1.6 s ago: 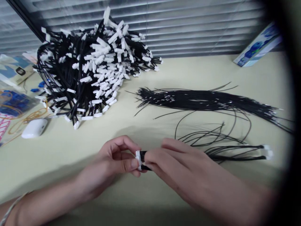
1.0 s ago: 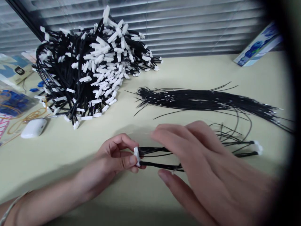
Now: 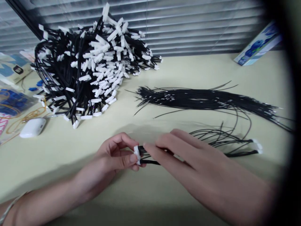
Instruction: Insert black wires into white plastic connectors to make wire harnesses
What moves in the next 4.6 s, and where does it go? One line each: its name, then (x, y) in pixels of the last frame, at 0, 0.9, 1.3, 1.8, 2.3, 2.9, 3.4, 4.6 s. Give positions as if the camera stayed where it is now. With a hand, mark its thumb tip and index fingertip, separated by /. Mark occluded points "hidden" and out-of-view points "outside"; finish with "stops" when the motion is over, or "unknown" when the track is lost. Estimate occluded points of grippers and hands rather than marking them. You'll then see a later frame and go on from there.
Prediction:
black wire harness with white connectors: (198, 148) (200, 149) (206, 150) (193, 152) (193, 152) (197, 148) (197, 148) (193, 149)
thin black wire: (193, 109) (193, 109) (193, 109) (194, 110) (196, 119) (199, 140) (200, 140) hidden
right hand: (170, 164)/(155, 160) (162, 160)/(162, 171) (161, 165)/(157, 173) (167, 116)/(162, 115) (176, 112)/(170, 111) (166, 159)/(167, 167) (165, 160)/(164, 167) (143, 107)/(141, 109)

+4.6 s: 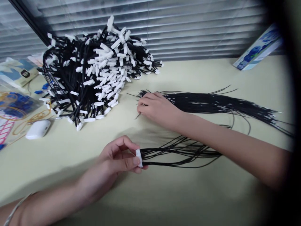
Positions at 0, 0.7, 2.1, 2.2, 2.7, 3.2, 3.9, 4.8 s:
thin black wire: (181, 104) (194, 140) (193, 140) (194, 140) hidden hidden hidden hidden
thin black wire: hidden hidden hidden hidden hidden (219, 105) (229, 107) (199, 147)
left hand: (142, 159)/(137, 152) (139, 158)/(135, 151) (137, 159)/(136, 149) (138, 161)/(135, 150) (139, 159)/(136, 151) (139, 159)/(135, 151) (139, 158)/(136, 153) (140, 166)/(134, 156)
right hand: (144, 110)/(143, 113) (161, 155)/(152, 161) (159, 159)/(156, 164) (156, 159)/(154, 163) (169, 111)/(166, 111) (178, 102)/(174, 104) (194, 97)/(180, 95) (160, 160)/(157, 167)

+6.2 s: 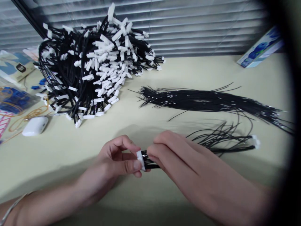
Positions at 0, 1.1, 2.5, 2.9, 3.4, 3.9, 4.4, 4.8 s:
black wire harness with white connectors: (201, 146) (200, 146) (198, 144) (199, 143) (199, 143) (203, 144) (198, 145) (196, 148)
thin black wire: (202, 146) (200, 150) (200, 147) (202, 148) (209, 148) (208, 147) hidden hidden
thin black wire: hidden hidden hidden hidden hidden hidden (220, 106) (239, 107)
left hand: (141, 166)/(136, 154) (143, 168)/(139, 157) (140, 159)/(137, 148) (138, 160)/(135, 148) (139, 161)/(136, 149) (143, 162)/(139, 151) (141, 154)/(139, 147) (141, 155)/(138, 147)
right hand: (163, 162)/(152, 164) (163, 156)/(152, 169) (160, 158)/(156, 166) (158, 159)/(151, 163) (158, 158)/(153, 164) (155, 158)/(151, 165) (176, 104)/(171, 105) (189, 105)/(182, 103)

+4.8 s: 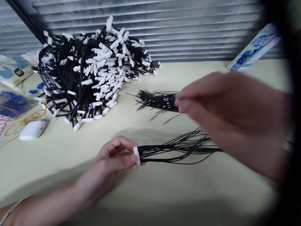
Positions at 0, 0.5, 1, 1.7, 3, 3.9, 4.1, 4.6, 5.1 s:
thin black wire: (221, 110) (196, 147) (199, 148) (195, 147) (195, 149) (196, 149) (195, 149) (193, 148) (193, 148)
left hand: (138, 156)/(136, 149) (137, 157)/(134, 149) (138, 158)/(135, 150) (136, 157)/(134, 150) (137, 161)/(134, 153) stops
right hand: (180, 109)/(174, 107) (161, 154)/(148, 159) (154, 151)/(152, 159) (154, 155)/(152, 161) (151, 158)/(149, 164) (156, 160)/(144, 159) (158, 162)/(145, 160) (154, 159)/(143, 165) (154, 154)/(144, 159)

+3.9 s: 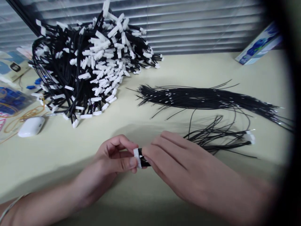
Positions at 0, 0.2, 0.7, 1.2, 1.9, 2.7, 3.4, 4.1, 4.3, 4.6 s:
right hand: (158, 159)/(145, 157) (161, 162)/(146, 159) (156, 158)/(145, 164) (156, 153)/(145, 157) (158, 151)/(142, 156) (154, 154)/(150, 158) (156, 157)/(153, 162) (153, 158)/(152, 161) (155, 161)/(153, 163) (157, 162)/(150, 162)

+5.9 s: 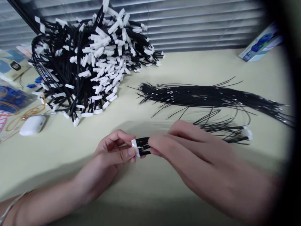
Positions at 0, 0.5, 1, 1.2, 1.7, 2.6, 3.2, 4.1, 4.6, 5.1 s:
black wire harness with white connectors: (195, 136) (195, 136) (195, 136) (194, 136) (196, 137) (194, 147) (192, 144) stops
thin black wire: hidden hidden hidden hidden hidden (218, 107) (197, 127) stops
left hand: (136, 152)/(132, 143) (137, 152)/(133, 144) (137, 152)/(134, 143) (137, 153)/(134, 143) (138, 154)/(134, 144) (140, 154)/(137, 147) (134, 151)/(132, 143) stops
right hand: (163, 151)/(150, 157) (161, 150)/(154, 159) (161, 153)/(157, 165) (160, 155)/(154, 161) (155, 175)/(147, 166) (172, 104)/(164, 106) (156, 144)/(159, 153) (156, 145)/(159, 154) (160, 146)/(158, 155) (160, 146)/(156, 153)

